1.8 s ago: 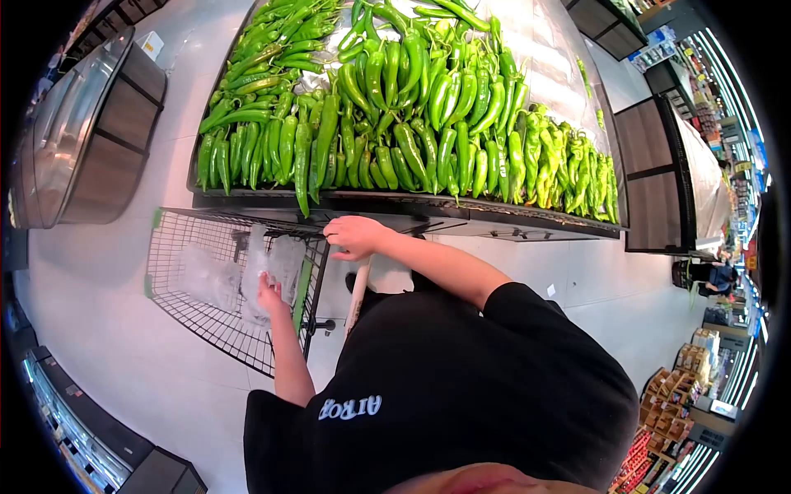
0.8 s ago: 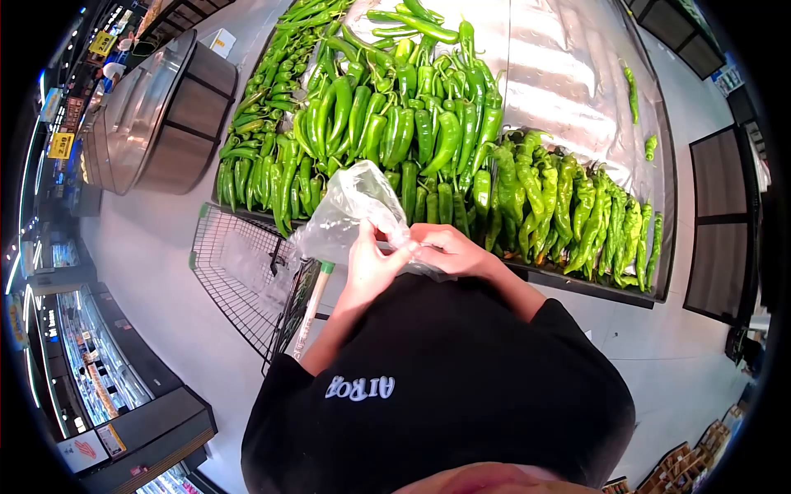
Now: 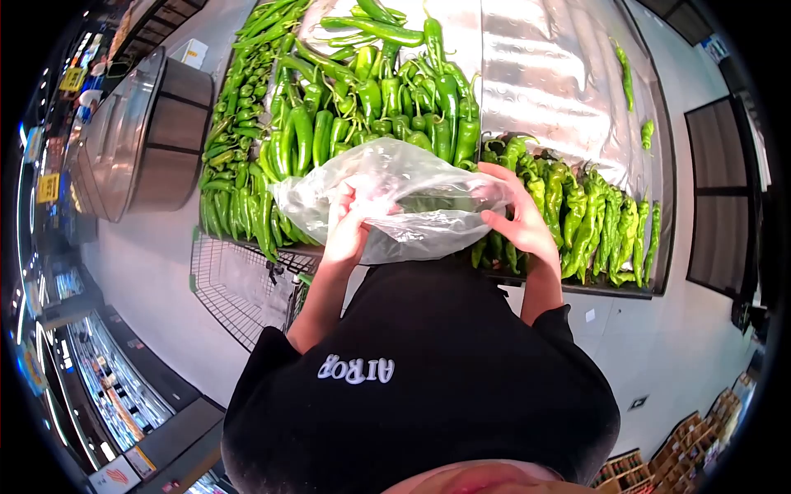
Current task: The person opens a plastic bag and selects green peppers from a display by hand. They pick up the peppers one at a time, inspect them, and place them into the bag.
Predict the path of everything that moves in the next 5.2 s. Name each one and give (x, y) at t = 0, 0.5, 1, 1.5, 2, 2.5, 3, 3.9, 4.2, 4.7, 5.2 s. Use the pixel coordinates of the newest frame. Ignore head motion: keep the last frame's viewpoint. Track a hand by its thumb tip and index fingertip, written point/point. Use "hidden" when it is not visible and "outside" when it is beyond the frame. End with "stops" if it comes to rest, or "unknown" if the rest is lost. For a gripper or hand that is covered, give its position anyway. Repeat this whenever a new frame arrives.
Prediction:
clear plastic bag: (398, 200) (396, 197) (402, 215) (404, 244) (372, 253) (396, 234) (405, 257) (413, 225) (403, 236) (457, 226) (431, 227)
left hand: (373, 201)/(370, 182) (404, 212)/(400, 187) (292, 207)/(301, 202) (215, 239)/(224, 229) (369, 301)/(360, 238) (385, 281)/(379, 258) (345, 202)/(365, 209) (352, 206)/(372, 191) (346, 194)/(359, 184) (436, 260)/(409, 197) (432, 267)/(413, 201)
right hand: (481, 215)/(479, 172) (464, 190)/(487, 139) (502, 202)/(524, 157) (498, 247)/(515, 181) (412, 266)/(408, 264) (462, 228)/(455, 214) (440, 308)/(432, 278) (474, 251)/(467, 240) (461, 266)/(460, 211) (494, 218)/(492, 201) (444, 227)/(460, 195)

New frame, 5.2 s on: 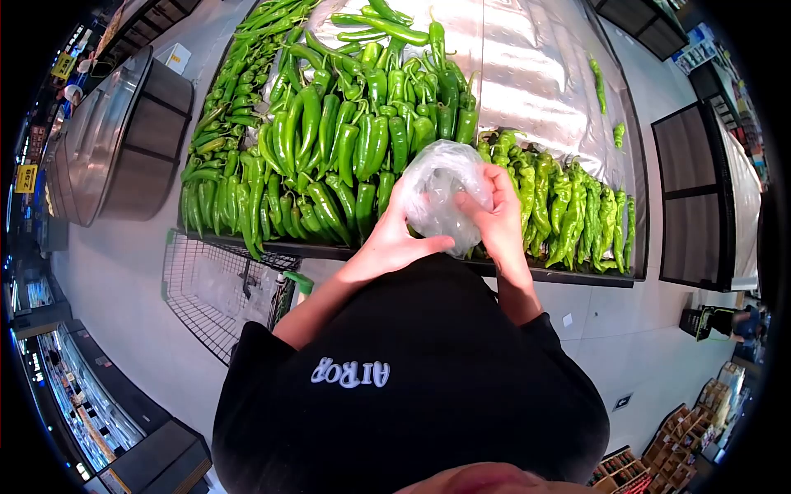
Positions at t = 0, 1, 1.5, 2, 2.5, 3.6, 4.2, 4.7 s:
clear plastic bag: (445, 195) (410, 208) (421, 240) (400, 258) (401, 280) (398, 192) (399, 185) (385, 193)
left hand: (447, 234)/(427, 171) (373, 206)/(367, 192) (354, 248)/(342, 245) (329, 245)/(330, 236) (356, 283)/(357, 264) (380, 204)/(381, 183) (380, 205)/(374, 174) (352, 184)/(349, 181)
right hand: (457, 195)/(471, 165) (447, 210)/(461, 180) (500, 241)/(513, 254) (473, 274)/(470, 255) (449, 303)/(449, 272) (424, 218)/(426, 172) (416, 210)/(423, 165) (417, 190)/(425, 181)

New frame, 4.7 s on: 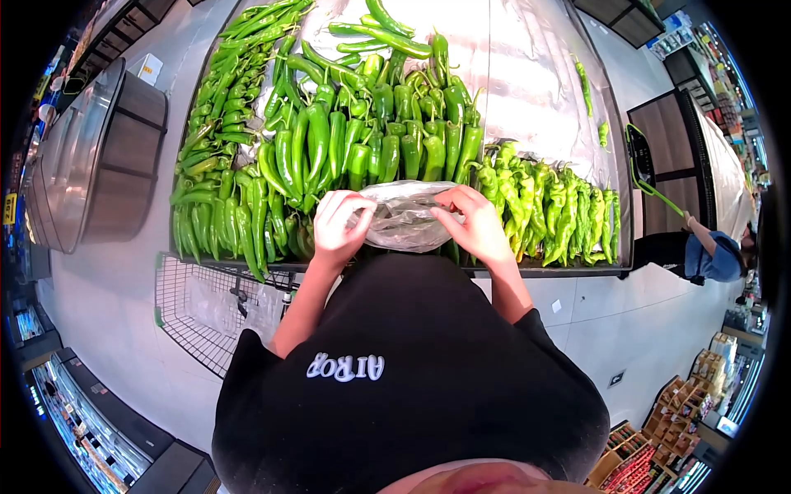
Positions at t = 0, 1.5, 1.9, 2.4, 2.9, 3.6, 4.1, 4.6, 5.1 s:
clear plastic bag: (405, 216) (410, 235) (410, 235) (410, 235) (411, 228) (409, 218) (413, 220) (431, 220) (434, 221)
straight dark green pepper: hidden (405, 204) (411, 201) (416, 209) (437, 230) (410, 222) (418, 221) stops
left hand: (371, 207)/(369, 206) (379, 217)/(376, 197) (383, 217)/(375, 195) (388, 221)/(382, 211) (373, 225)/(373, 218) (365, 203)/(371, 199) (396, 229)/(398, 216) (396, 225)/(396, 214) (394, 234)/(394, 219)
right hand: (436, 212)/(442, 202) (431, 220)/(433, 195) (440, 215)/(445, 194) (444, 213)/(442, 191) (457, 215)/(456, 212) (432, 227)/(423, 215) (430, 218)/(432, 209) unknown

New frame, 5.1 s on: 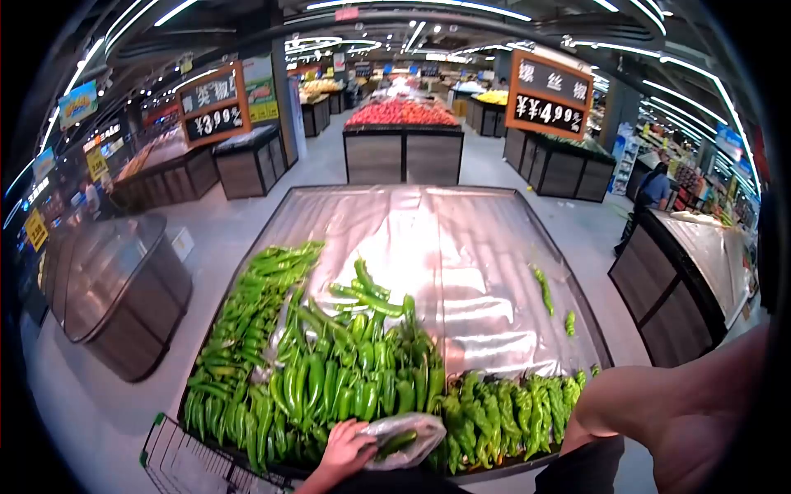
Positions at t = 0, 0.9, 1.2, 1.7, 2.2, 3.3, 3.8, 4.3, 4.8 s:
clear plastic bag: (403, 441) (399, 440) (398, 439) (397, 437) (380, 445) (385, 441) stops
long curved green pepper: (405, 395) (405, 395) (405, 395) (405, 395) (405, 395) (393, 427) (386, 445) (407, 442) (376, 436)
left hand: (374, 451)/(373, 440) (372, 448)/(372, 437) (369, 446)/(368, 435) (367, 441)/(367, 432) (366, 444)/(365, 436) (369, 442)/(364, 427) (367, 441)/(371, 449) (352, 442)/(339, 423) (352, 436)/(345, 423)
right hand: (661, 401)/(664, 406) (591, 472)/(592, 482) (434, 429)/(432, 425) (399, 454)/(400, 450) (397, 397)/(405, 376) (416, 440)/(421, 424) (405, 450)/(409, 418) (432, 428)/(430, 416) (409, 433)/(412, 429)

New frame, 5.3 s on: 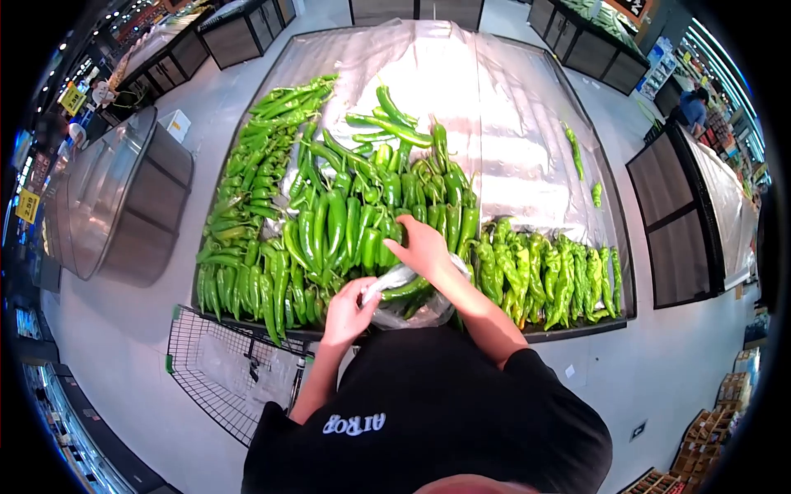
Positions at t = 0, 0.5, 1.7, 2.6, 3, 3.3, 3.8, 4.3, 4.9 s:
long tapered green pepper: (389, 243) (436, 263) (415, 271) (444, 285) (405, 292) stops
short green pepper: (370, 249) (370, 249) (370, 249) (370, 249) (370, 249) (370, 249) (370, 249) (379, 248) (406, 278)
left hand: (378, 296)/(374, 283) (381, 289)/(375, 276) (384, 286)/(380, 266) (383, 290)/(373, 274) (373, 287)/(362, 265) (372, 284)/(360, 269) (378, 262)/(357, 239) (383, 260)/(367, 244) (405, 284)/(403, 265)
right hand: (387, 242)/(401, 220) (460, 251)/(465, 245) (441, 285)/(440, 256) (472, 268)/(465, 272) (422, 295)/(421, 268) (434, 302)/(415, 280) (427, 305)/(422, 297) (426, 307)/(421, 298) (438, 295)/(443, 263)

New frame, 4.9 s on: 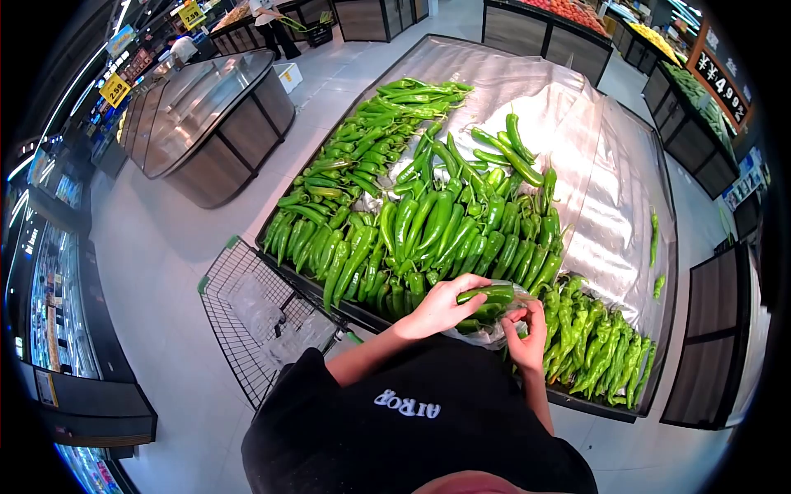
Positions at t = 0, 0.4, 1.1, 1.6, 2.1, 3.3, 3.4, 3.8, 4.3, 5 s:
clear plastic bag: (489, 319) (482, 311) (482, 311) (483, 315) (480, 313) (472, 307) (473, 308) (483, 317) (481, 318) (487, 322)
short green pepper: (487, 294) (492, 321) (502, 314) (504, 318) (473, 314) hidden hidden hidden hidden hidden
left hand: (483, 299)/(488, 282) (489, 321)/(493, 311) (482, 312)/(482, 314) (455, 307)/(447, 280) (455, 296)/(457, 284) (448, 282)/(451, 277) (448, 287)/(451, 277) (448, 298)/(456, 270) (454, 294)/(457, 269) (452, 301)/(459, 264)
right hand: (503, 322)/(519, 294) (496, 329)/(503, 309) (517, 319)/(528, 295) (521, 315)/(525, 299) (479, 324)/(482, 315) (507, 311)/(519, 299) (510, 310)/(518, 297) (523, 319)/(529, 304) (517, 330)/(525, 308) (531, 326)/(542, 304)

